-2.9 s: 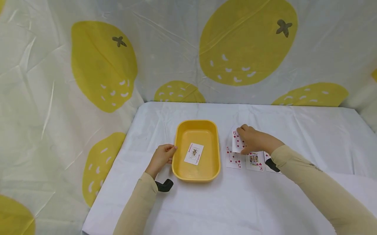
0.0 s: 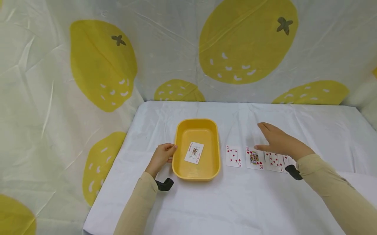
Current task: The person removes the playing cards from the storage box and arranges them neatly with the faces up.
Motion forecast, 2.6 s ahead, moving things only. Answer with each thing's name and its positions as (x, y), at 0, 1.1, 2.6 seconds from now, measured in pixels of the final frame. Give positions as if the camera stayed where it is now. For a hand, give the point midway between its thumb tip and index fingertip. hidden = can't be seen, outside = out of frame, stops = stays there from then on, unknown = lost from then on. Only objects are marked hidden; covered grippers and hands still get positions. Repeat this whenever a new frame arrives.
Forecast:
right hand: (262, 136) (204, 130) unknown

